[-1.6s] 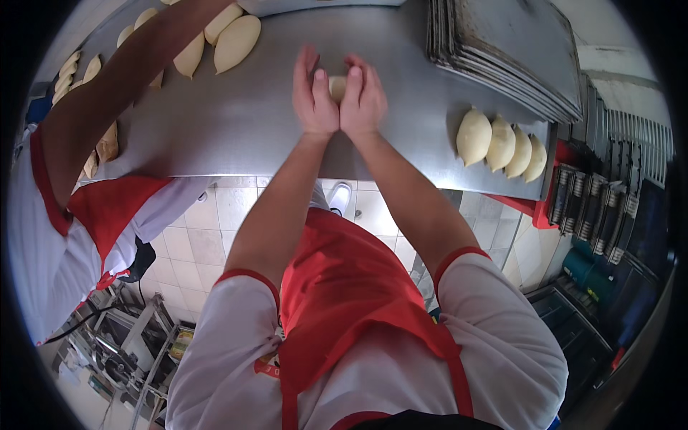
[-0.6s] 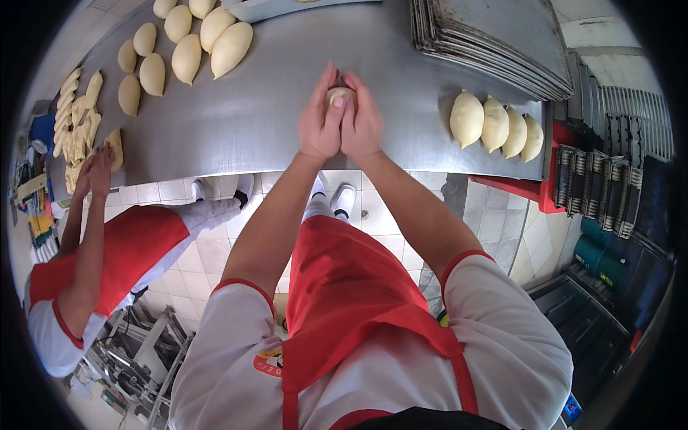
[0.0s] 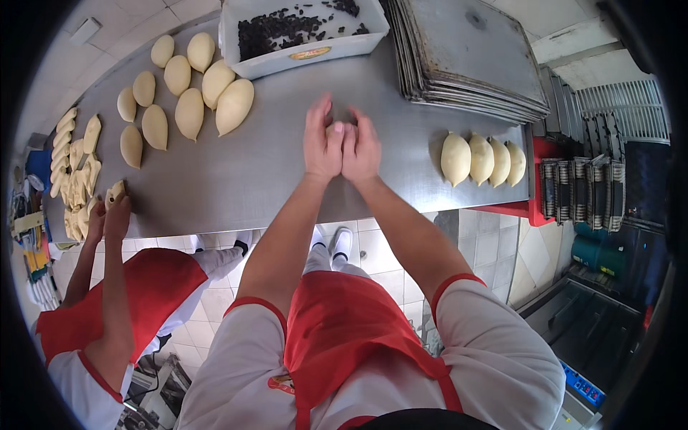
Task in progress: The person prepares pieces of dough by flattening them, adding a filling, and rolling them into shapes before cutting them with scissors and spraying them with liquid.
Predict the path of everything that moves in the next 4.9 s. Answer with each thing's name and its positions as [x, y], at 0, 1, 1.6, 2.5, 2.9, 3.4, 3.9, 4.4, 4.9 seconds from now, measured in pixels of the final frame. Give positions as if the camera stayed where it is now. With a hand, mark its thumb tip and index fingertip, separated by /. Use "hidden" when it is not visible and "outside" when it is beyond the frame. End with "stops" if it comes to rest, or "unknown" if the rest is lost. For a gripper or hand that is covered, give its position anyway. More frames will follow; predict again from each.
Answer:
oval dough loaf: [339, 131] [438, 145] [424, 154] stops
raisin-filled dough piece: hidden hidden hidden [98, 128] [230, 136] [320, 187] [321, 153] [320, 147] [319, 146]
left hand: [341, 128]/[330, 99] [249, 272]/[235, 252] [229, 208]/[204, 180] [99, 128]/[99, 121] [194, 115]/[207, 105] [286, 166]/[301, 164] [299, 195]/[302, 171] [280, 132]/[280, 120] [302, 150]/[305, 132]
right hand: [346, 133]/[351, 113] [427, 162]/[443, 120] [430, 175]/[427, 139] [264, 105]/[259, 84] [231, 110]/[237, 108] [319, 130]/[306, 146] [332, 189]/[327, 171] [340, 123]/[339, 106] [339, 143]/[332, 128]

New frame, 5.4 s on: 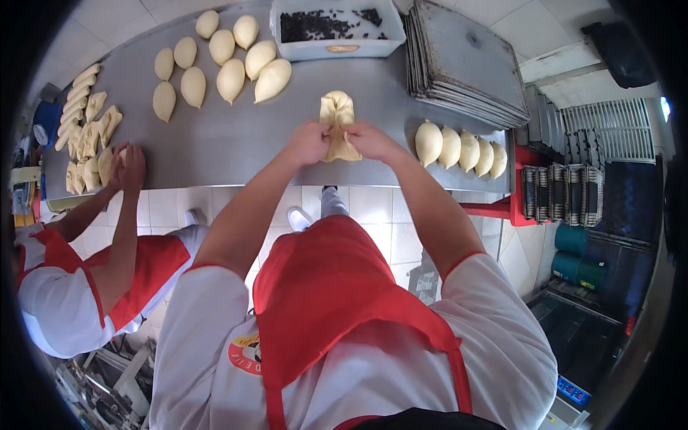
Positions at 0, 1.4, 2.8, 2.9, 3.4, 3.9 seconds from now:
pinch of raisins: hidden hidden [335, 114] [333, 112] [341, 101] [341, 101]
left hand: [324, 141]/[325, 128] [320, 116]/[320, 103] [314, 131]/[311, 122] [315, 125]/[313, 115] [342, 111]/[325, 84] [325, 103]/[317, 86]
right hand: [347, 139]/[340, 127] [328, 53]/[324, 52] [348, 123]/[345, 118] [348, 117]/[346, 112] [360, 56]/[359, 56] [347, 90]/[346, 81]

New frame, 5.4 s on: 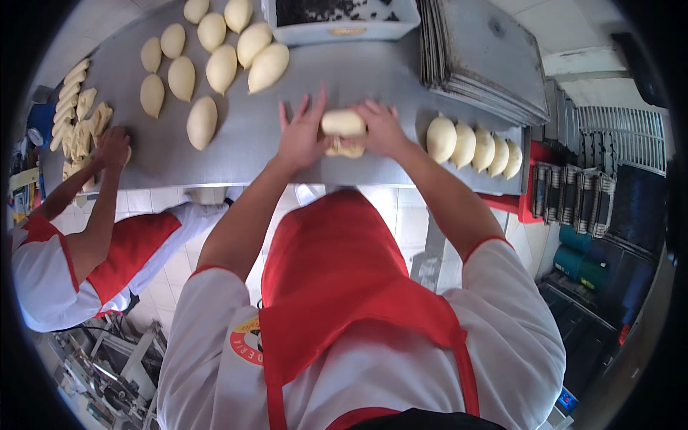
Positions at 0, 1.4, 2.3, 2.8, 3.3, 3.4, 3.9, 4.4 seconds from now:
raisin-filled dough piece: [344, 129] [342, 131] [347, 130] [344, 146] [340, 135] [338, 138] [351, 141] [348, 127]
left hand: [336, 141]/[327, 98] [339, 143]/[332, 93] [340, 143]/[325, 118] [335, 158]/[327, 124] [340, 159]/[329, 125] [339, 159]/[322, 127] [350, 150]/[323, 116] [340, 113]/[329, 91]
right hand: [345, 151]/[350, 113] [347, 150]/[358, 103] [345, 152]/[371, 124] [345, 165]/[367, 131] [340, 161]/[362, 128] [340, 165]/[364, 133] [377, 141]/[383, 121] [370, 113]/[364, 101]

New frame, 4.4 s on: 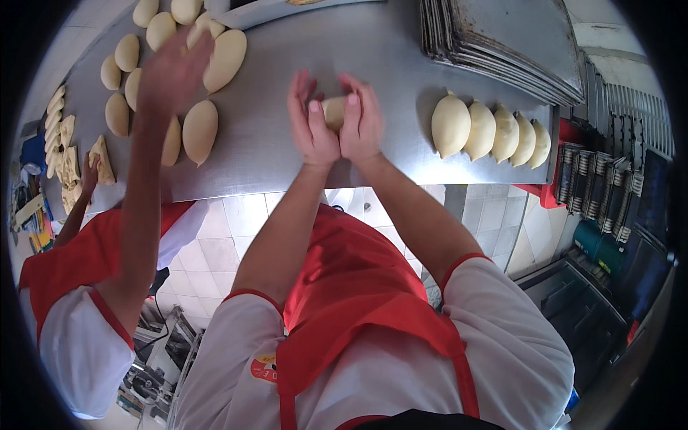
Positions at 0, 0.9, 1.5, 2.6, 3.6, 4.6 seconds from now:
raisin-filled dough piece: [334, 112] [340, 94] [344, 97] [418, 104] [390, 99] hidden
left hand: [312, 102]/[299, 74] [341, 95]/[330, 61] [344, 96]/[334, 64] [228, 203]/[202, 172] [297, 199]/[302, 185] [440, 329]/[445, 320]
right hand: [353, 96]/[346, 80] [351, 100]/[349, 79] [354, 99]/[361, 79] [427, 100]/[401, 79] [411, 262]/[429, 258] [340, 339]/[336, 335]

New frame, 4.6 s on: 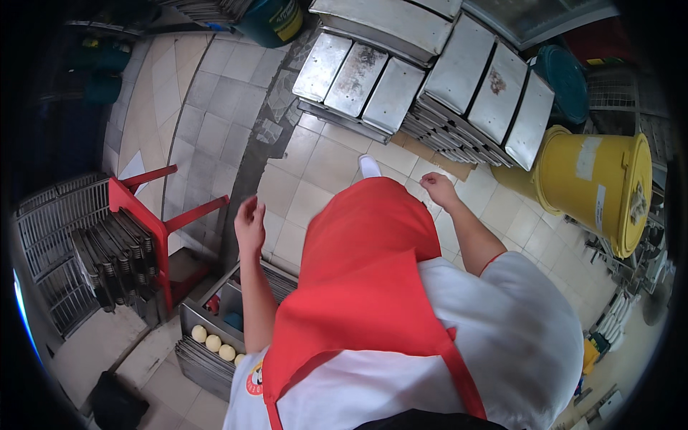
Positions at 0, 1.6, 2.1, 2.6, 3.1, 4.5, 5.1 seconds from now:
long metal loaf pan lid: [382, 21] [355, 13] [334, 11] [390, 7] [363, 6] hidden hidden
left hand: [261, 203]/[255, 196] [297, 1]/[294, 1] outside outside [262, 98]/[262, 91] [310, 418]/[312, 415] [405, 427]/[408, 429]
right hand: [420, 182]/[423, 180] [357, 129]/[369, 134] [435, 71]/[441, 74] [454, 48]/[445, 60] [282, 125]/[273, 156] [305, 386]/[305, 388] [292, 380]/[291, 381]

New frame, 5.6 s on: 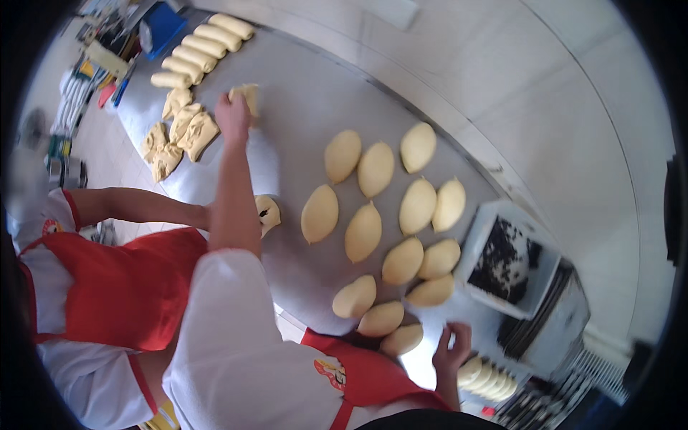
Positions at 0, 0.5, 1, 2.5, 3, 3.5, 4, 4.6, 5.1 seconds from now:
flat dough piece: [246, 100] [448, 357] [423, 384] [442, 345] [441, 346] [439, 348] [438, 347] [435, 367] [446, 362]
left hand: [240, 98]/[237, 94] [451, 345]/[449, 320] [422, 373]/[422, 359] [424, 339]/[433, 326] [424, 348]/[434, 336] [431, 342]/[442, 328] [440, 331]/[450, 309] [456, 345]/[461, 316] [452, 349]/[463, 326]
right hand: [448, 331]/[448, 327] [459, 351]/[459, 331] [441, 369]/[430, 356] [447, 343]/[450, 331] [431, 352]/[437, 340] [445, 342]/[449, 331] [457, 320]/[455, 314] [453, 258]/[451, 239] [493, 279]/[495, 269]

